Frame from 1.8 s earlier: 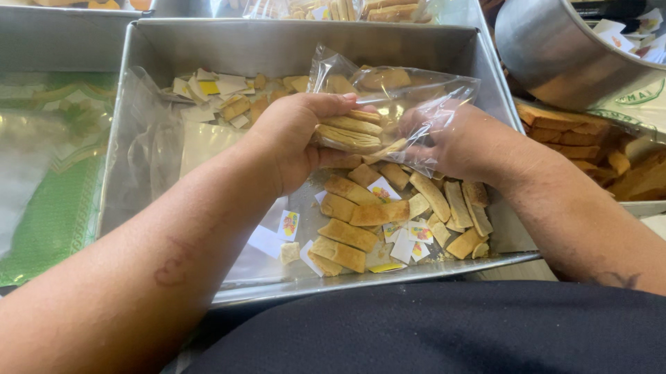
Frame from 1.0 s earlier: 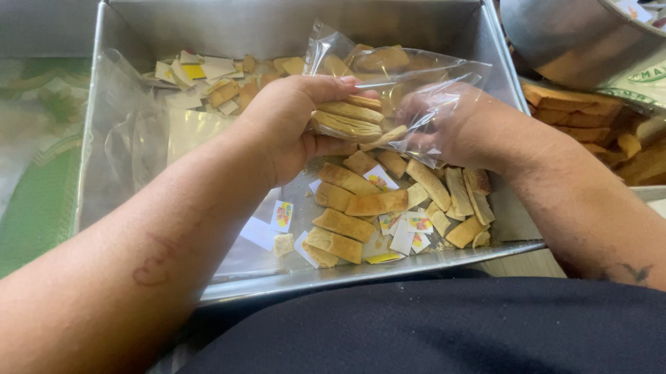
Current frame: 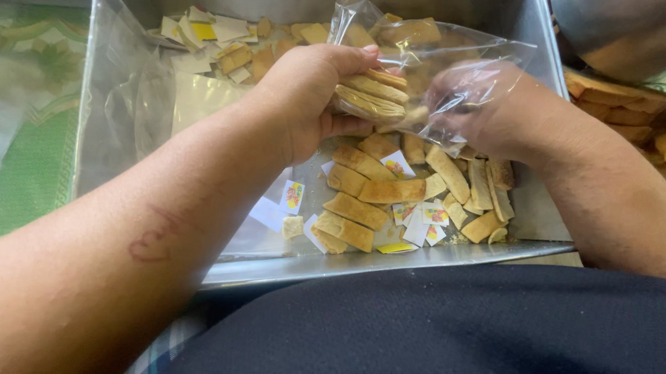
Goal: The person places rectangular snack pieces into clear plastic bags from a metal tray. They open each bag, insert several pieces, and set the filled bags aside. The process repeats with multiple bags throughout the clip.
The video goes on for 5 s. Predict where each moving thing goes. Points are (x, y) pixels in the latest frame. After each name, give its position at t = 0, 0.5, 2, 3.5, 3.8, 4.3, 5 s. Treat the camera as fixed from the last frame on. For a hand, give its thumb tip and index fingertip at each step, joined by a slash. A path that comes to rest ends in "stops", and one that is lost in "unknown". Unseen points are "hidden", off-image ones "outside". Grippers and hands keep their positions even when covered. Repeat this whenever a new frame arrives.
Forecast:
clear plastic bag of snack pieces: (418, 75) (418, 73) (415, 61) (458, 63) (459, 74) (463, 79) (457, 87)
flat golden snack piece: hidden hidden (527, 68) (518, 51) (459, 76) (435, 92) (422, 91)
left hand: (370, 49)/(383, 64) (364, 44)/(382, 59) (350, 33)/(359, 63) (399, 26)/(423, 63) (419, 60)/(430, 83) (425, 58)/(436, 87) (422, 63)/(430, 90)
right hand: (431, 122)/(430, 109) (432, 116)/(433, 102) (554, 69)/(554, 70) (535, 57)/(543, 50) (482, 93)/(480, 77) (485, 90)/(476, 79) (468, 98)/(460, 98)

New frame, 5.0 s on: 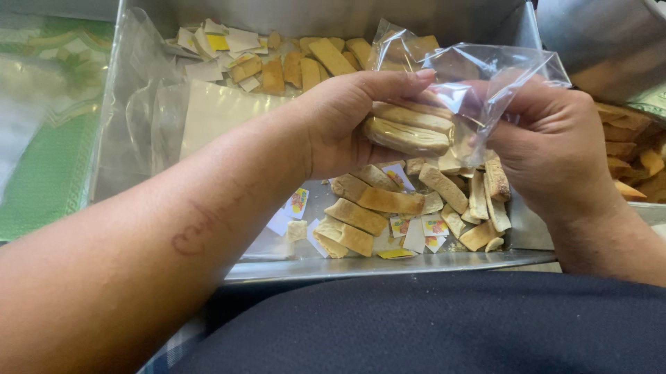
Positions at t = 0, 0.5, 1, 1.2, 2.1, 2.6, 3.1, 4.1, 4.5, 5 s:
clear plastic bag of snack pieces: (456, 99) (443, 105) (446, 109) (445, 110) (452, 109) (452, 112) (448, 113) (449, 115) (450, 114) (463, 113)
flat golden snack piece: (421, 102) (409, 105) (411, 108) (410, 109) (418, 111) (418, 113) (416, 117) (417, 119) (417, 118) (429, 112)
left hand: (422, 75)/(430, 101) (412, 76)/(422, 103) (410, 81)/(426, 103) (411, 80)/(426, 104) (415, 87)/(426, 117) (415, 90)/(423, 117) (418, 101)/(427, 118) (421, 95)/(431, 121) (424, 95)/(431, 118) (430, 90)/(432, 117)
right hand: (466, 110)/(459, 109) (462, 119)/(455, 106) (464, 119)/(456, 112) (464, 119)/(458, 108) (466, 119)/(469, 97) (465, 121)/(469, 100) (462, 127)/(455, 118) (461, 132)/(458, 125) (464, 133)/(459, 112) (479, 115)/(475, 111)

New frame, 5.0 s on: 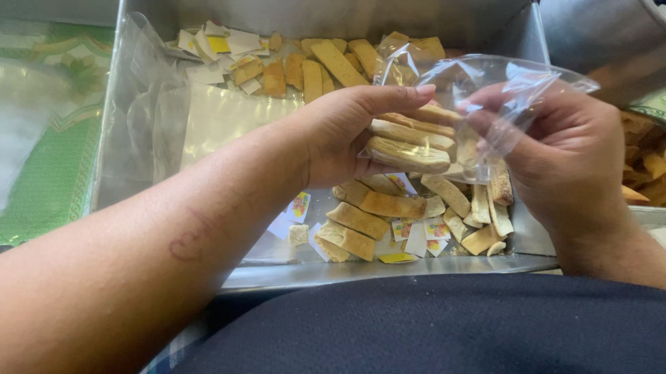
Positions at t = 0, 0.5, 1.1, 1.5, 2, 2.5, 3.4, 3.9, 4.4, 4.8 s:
clear plastic bag of snack pieces: (463, 114) (481, 104) (478, 98) (468, 105) (463, 110) (460, 101) (417, 39) (420, 42) (409, 37) (406, 32)
flat golden snack piece: (429, 113) (440, 104) (439, 100) (427, 109) (419, 116) (421, 107) (380, 14) (382, 22) (371, 11) (371, 6)
rectangular toasted snack piece: hidden hidden hidden hidden hidden hidden (346, 139) (340, 138) (439, 106) (564, 7)
left hand: (430, 91)/(432, 117) (442, 81)/(440, 116) (431, 77)/(448, 103) (433, 86)/(449, 103) (431, 91)/(442, 112) (420, 74)/(438, 107) outside/(389, 10) outside/(389, 17) outside/(374, 13) outside/(370, 14)
right hand: (479, 116)/(475, 112) (495, 107)/(519, 71) (484, 116)/(505, 59) (477, 125)/(472, 106) (464, 125)/(458, 115) (478, 115)/(479, 85) (440, 146)/(431, 119) (373, 181)/(352, 132) (449, 105)/(439, 92) (591, 22)/(589, 28)

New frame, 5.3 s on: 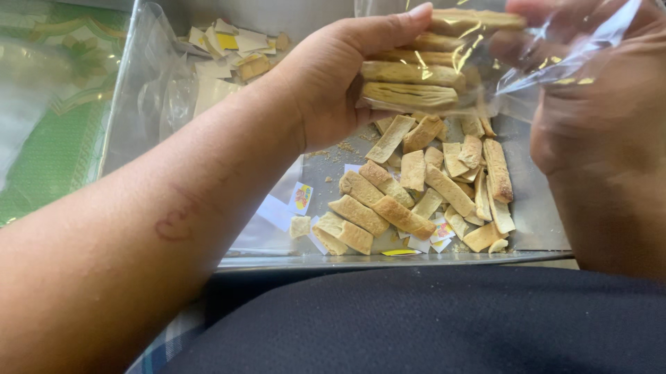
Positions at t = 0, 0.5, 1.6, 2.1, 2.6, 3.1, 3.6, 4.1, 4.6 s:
clear plastic bag of snack pieces: (473, 57) (435, 47) (408, 28) (412, 40) (412, 55) (424, 54) (431, 51) (491, 85) (478, 88)
flat golden snack piece: (427, 43) (395, 29) hidden (380, 19) (381, 45) (390, 59) hidden hidden hidden
rectangular toasted snack piece: (473, 20) (403, 11) hidden (389, 4) (391, 30) (399, 45) (395, 43) (456, 77) (437, 73)
long golden snack piece: hidden hidden hidden hidden hidden (540, 80) (587, 58) (478, 55) (466, 54)
left hand: (423, 8)/(439, 41) outside/(411, 22) outside outside/(386, 9) (373, 7)/(392, 27) (382, 20)/(396, 45) (386, 20)/(396, 51) (463, 48)/(461, 78) (439, 40)/(445, 69)
right hand: (511, 30)/(530, 17) (497, 51)/(507, 27) (490, 136)/(471, 116) (465, 106)/(452, 90) (447, 87)/(441, 70) (568, 53)/(545, 37) (628, 62)/(601, 58) (519, 80)/(506, 58) (500, 75)/(503, 58)

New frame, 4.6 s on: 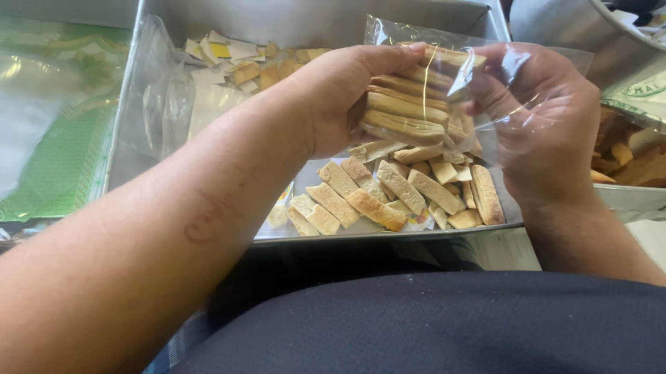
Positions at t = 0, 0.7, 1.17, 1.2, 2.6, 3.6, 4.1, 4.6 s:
clear plastic bag of snack pieces: (458, 91) (471, 90) (472, 100) (473, 100) (475, 103) (463, 93) (458, 96) (423, 61)
rectangular toasted snack piece: (418, 76) (437, 77) (437, 87) (437, 87) (444, 99) (433, 85) (429, 87) (388, 49)
long golden snack piece: (445, 57) (446, 56) (436, 60) (437, 59) (438, 64) (424, 46) (422, 49) (368, 16)
left hand: (419, 43)/(426, 72) (433, 41)/(439, 62) (439, 53)/(444, 79) (439, 53)/(445, 80) (450, 70)/(453, 94) (433, 53)/(439, 68) (438, 46)/(437, 63) (385, 9)/(396, 21)
right hand: (479, 78)/(481, 62) (490, 75)/(492, 64) (488, 85)/(480, 63) (488, 84)/(481, 62) (480, 75)/(488, 77) (476, 112)/(454, 78) (467, 116)/(439, 80) (483, 119)/(473, 112)

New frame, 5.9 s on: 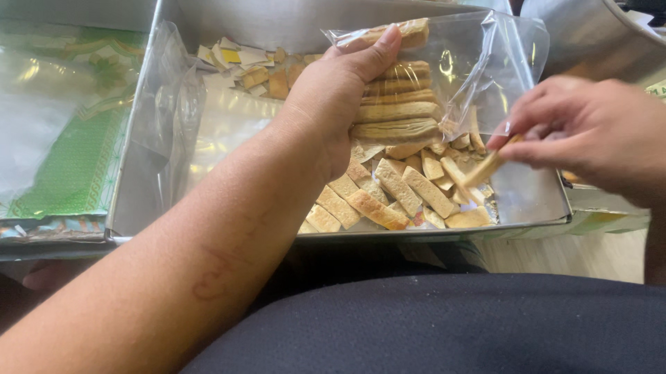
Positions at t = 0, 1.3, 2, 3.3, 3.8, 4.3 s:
clear plastic bag of snack pieces: (435, 78) (440, 96) (454, 114) (461, 96) (445, 92) (432, 80)
rectangular toasted snack piece: (398, 71) (404, 87) hidden hidden hidden hidden
long golden snack piece: (383, 36) (390, 53) (415, 67) (421, 52) (403, 64) (393, 56)
thick browned snack piece: (491, 163) (466, 71) (461, 92) (431, 70) hidden hidden
left hand: (392, 30)/(397, 41) (404, 47)/(402, 65) (449, 83)/(443, 92) (429, 71)/(429, 79) (397, 74)/(366, 54) (395, 71)/(365, 40)
right hand: (507, 152)/(499, 147) (504, 88)/(504, 71) (497, 109)/(495, 96) (522, 62)/(524, 41) (473, 217)/(488, 196) (451, 193)/(461, 169)

